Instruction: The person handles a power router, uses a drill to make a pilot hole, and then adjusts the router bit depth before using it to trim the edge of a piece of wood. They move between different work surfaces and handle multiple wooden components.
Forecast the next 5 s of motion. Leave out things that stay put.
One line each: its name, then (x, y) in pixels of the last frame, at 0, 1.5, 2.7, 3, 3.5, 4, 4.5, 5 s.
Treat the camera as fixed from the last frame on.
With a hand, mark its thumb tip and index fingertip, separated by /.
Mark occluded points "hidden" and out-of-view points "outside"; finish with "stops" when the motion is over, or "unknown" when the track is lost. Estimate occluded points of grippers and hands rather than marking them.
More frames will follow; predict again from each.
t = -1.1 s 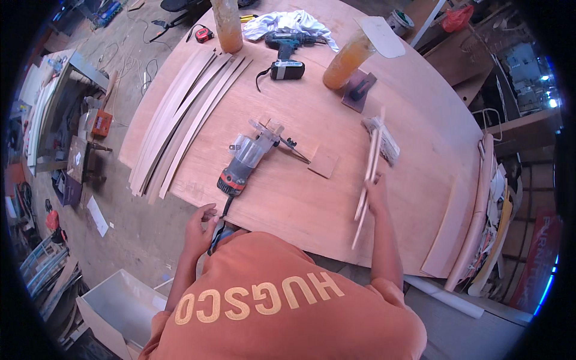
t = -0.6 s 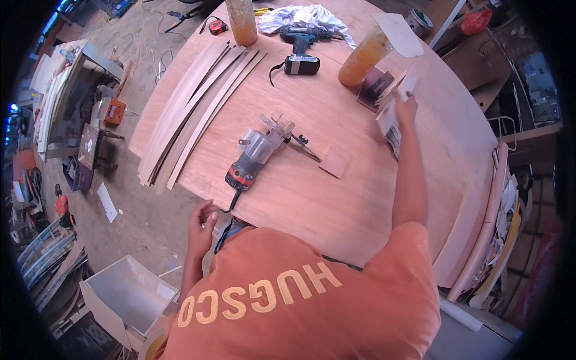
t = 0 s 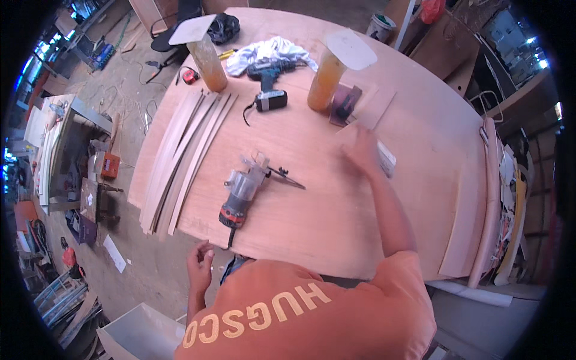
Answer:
bundle of long wood strips: (184, 157) (184, 157) (202, 161) (204, 164) (196, 184) (200, 161) (249, 133) (247, 131)
worn whitish sanding block: (385, 158) (399, 128) (377, 112) stops
left hand: (211, 253)/(206, 243) (207, 271)/(198, 262) (174, 182)/(164, 174) (176, 184)/(168, 176) (160, 209)/(168, 186) (154, 169)/(171, 152) (205, 135)/(222, 116) (193, 154)/(200, 142)
right hand: (342, 147)/(356, 124) (405, 129)/(422, 126) (175, 199)/(198, 195) (172, 197)/(186, 195) (147, 207)/(157, 200) (148, 162)/(163, 166) (192, 130)/(206, 133) (257, 207)/(264, 193)

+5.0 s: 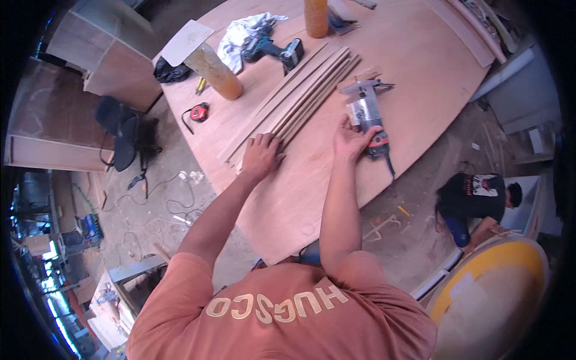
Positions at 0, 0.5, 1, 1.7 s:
gray and red trim router: (369, 117) (404, 163) (389, 349) outside
single long wood strip: hidden hidden (315, 166) (305, 206)
left hand: (283, 154)/(278, 139) (275, 147)/(273, 139) (265, 203)/(268, 185) (323, 156)/(336, 165)
right hand: (378, 125)/(367, 115) (424, 175)/(417, 152) outside/(408, 350) outside

